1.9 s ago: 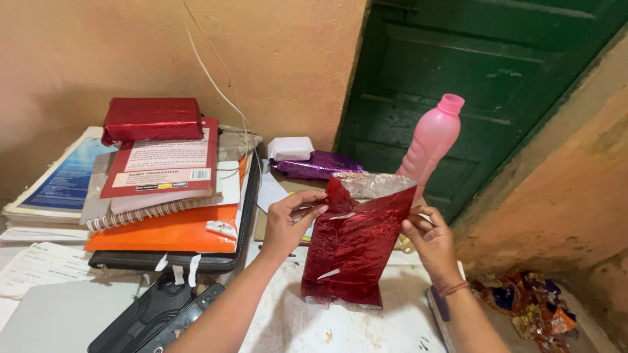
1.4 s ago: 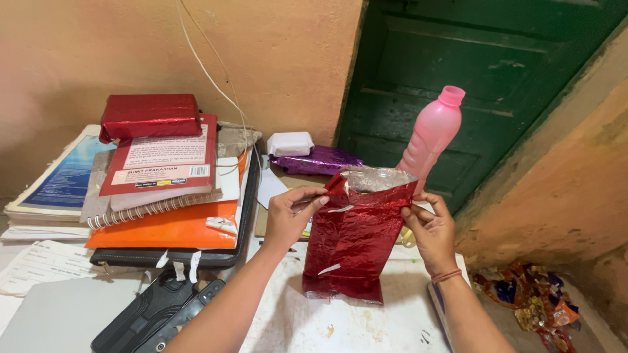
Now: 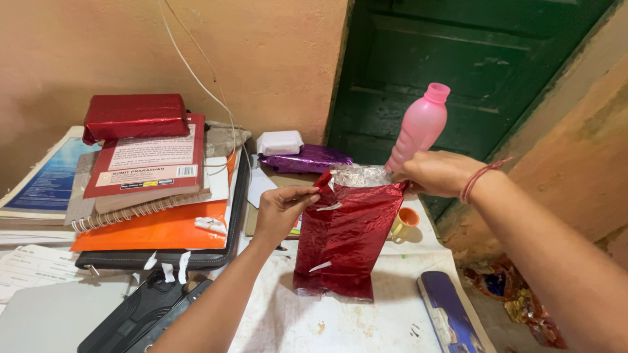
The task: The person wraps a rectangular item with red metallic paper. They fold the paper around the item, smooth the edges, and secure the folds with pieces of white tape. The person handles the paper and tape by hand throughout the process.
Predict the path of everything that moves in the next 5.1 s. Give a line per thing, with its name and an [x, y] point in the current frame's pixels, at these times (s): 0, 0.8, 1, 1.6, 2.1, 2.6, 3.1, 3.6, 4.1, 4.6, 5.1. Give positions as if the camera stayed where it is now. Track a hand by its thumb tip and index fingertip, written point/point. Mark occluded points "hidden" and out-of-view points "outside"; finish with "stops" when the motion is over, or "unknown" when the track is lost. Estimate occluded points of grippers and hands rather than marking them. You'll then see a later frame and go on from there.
left hand: [315, 200]/[316, 189] [316, 200]/[318, 191] [317, 200]/[319, 191] [319, 201]/[320, 191] [323, 200]/[322, 198] [325, 199]/[325, 194] [331, 192]/[330, 188] [330, 189]/[330, 183] [332, 188]/[333, 191] [334, 190]/[336, 187] [336, 184]/[336, 186]
right hand: [409, 194]/[403, 190] [414, 202]/[416, 188] [404, 213]/[407, 197] [400, 214]/[405, 203] [396, 212]/[395, 201] [395, 210]/[394, 202] [393, 206]/[392, 197] [389, 200]/[387, 192] [389, 197]/[381, 197] [384, 200]/[379, 199] [387, 193]/[382, 189]

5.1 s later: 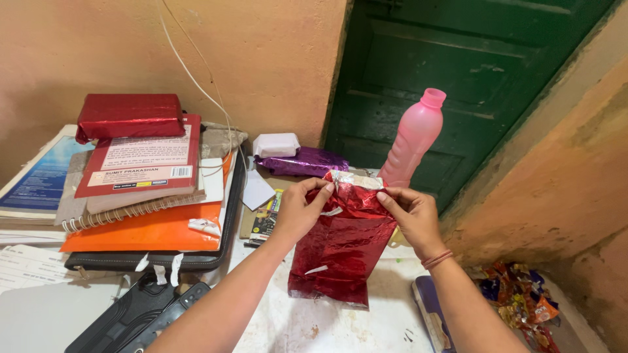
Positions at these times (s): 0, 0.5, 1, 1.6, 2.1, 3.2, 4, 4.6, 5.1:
left hand: [331, 187]/[331, 190] [329, 191]/[330, 180] [332, 198]/[335, 183] [332, 194]/[340, 184] [333, 196]/[332, 201] [328, 190]/[333, 198] [324, 189]/[325, 199] [322, 193]/[320, 200] [328, 198]/[329, 202]
right hand: [382, 197]/[377, 193] [376, 202]/[379, 192] [373, 214]/[378, 204] [374, 212]/[374, 202] [376, 207]/[382, 198] [373, 199]/[367, 209] [372, 197]/[366, 209] [370, 199]/[364, 209] [370, 200]/[372, 195]

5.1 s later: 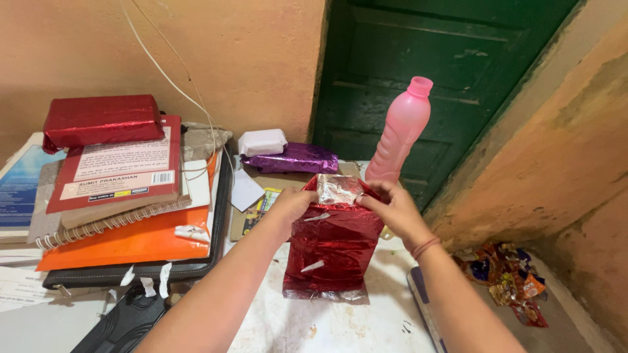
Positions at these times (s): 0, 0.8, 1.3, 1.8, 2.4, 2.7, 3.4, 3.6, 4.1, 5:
flat package in red metallic paper: [331, 238] [332, 241] [333, 240] [332, 239] [335, 242] [331, 244] [333, 246] [332, 245] [334, 246] [336, 285]
left hand: [318, 195]/[320, 199] [338, 190]/[334, 203] [340, 184]/[345, 195] [321, 212]/[323, 189] [316, 203]/[321, 191] [314, 200]/[318, 189] [311, 200]/[311, 204] [309, 199]/[311, 200] [302, 203]/[312, 202] [302, 211]/[308, 202]
right hand: [361, 195]/[363, 189] [338, 231]/[331, 215] [337, 225]/[338, 208] [351, 209]/[354, 190] [366, 191]/[364, 172] [368, 209]/[359, 198] [386, 208]/[377, 189] [388, 207]/[379, 200] [394, 213]/[384, 206] [380, 219]/[379, 214]

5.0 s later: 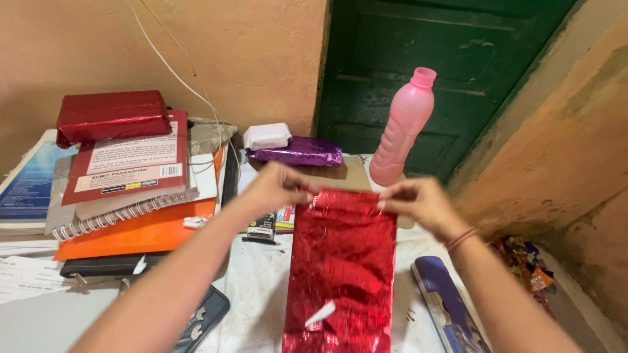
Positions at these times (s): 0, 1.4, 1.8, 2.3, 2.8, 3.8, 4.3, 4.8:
flat package in red metallic paper: [341, 272] [337, 306] [334, 309] [337, 309] [335, 292] [342, 293] [338, 296] [340, 305]
strip of white tape: [175, 261] [175, 261] [175, 261] [175, 261] [175, 261] [363, 242] [351, 242] [348, 242]
left hand: [307, 199]/[313, 190] [325, 266]/[318, 237] [327, 266]/[315, 239] [323, 267]/[316, 239] [317, 271]/[317, 244] [341, 268]/[335, 239] [347, 274]/[339, 242] [348, 273]/[340, 242]
right hand: [385, 207]/[385, 201] [362, 261]/[346, 246] [360, 258]/[351, 250] [362, 265]/[354, 251] [226, 272]/[220, 267] [364, 245]/[363, 240] [358, 253]/[354, 243] [356, 260]/[350, 247]

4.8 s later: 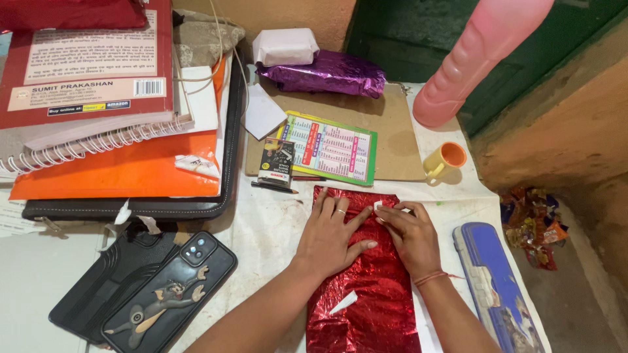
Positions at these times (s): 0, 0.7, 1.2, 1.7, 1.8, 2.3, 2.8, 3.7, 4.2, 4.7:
left hand: [375, 243]/[368, 205] [377, 252]/[373, 203] [376, 250]/[376, 206] [379, 258]/[376, 207] [379, 258]/[371, 210] [340, 233]/[330, 200] [331, 230]/[330, 200] [333, 235]/[329, 203] [333, 239]/[331, 204] [326, 239]/[320, 203]
right hand: [383, 225]/[378, 211] [379, 223]/[380, 214] [381, 223]/[384, 219] [396, 226]/[397, 224] [391, 218]/[392, 217] [380, 213]/[384, 209] [346, 202]/[348, 197] [341, 221]/[339, 210] [342, 235]/[347, 220] [399, 245]/[408, 234]

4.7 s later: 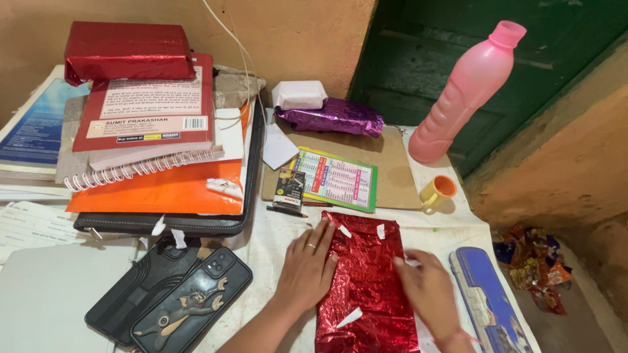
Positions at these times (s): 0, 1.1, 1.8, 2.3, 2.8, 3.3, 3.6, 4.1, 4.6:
flat package in red metallic paper: [364, 289] [351, 280] [351, 275] [353, 274] [350, 265] [354, 262] [354, 267] [385, 183] [383, 182]
strip of white tape: [381, 231] [329, 335] hidden hidden hidden hidden hidden [355, 225] [355, 226]
left hand: [334, 256]/[328, 224] [330, 297]/[328, 292] [311, 225]/[309, 222] [326, 226]/[315, 226] [326, 219]/[318, 213] [320, 223]/[314, 218] [320, 222]/[316, 221] [343, 163]/[333, 153] [336, 164]/[326, 160]
right hand: [399, 263]/[408, 254] [389, 213]/[389, 206] [385, 242]/[394, 243] [385, 231]/[389, 234] [380, 226]/[383, 226] [396, 228]/[398, 226] [386, 235]/[389, 237] [442, 188]/[454, 181] [439, 183]/[447, 171]

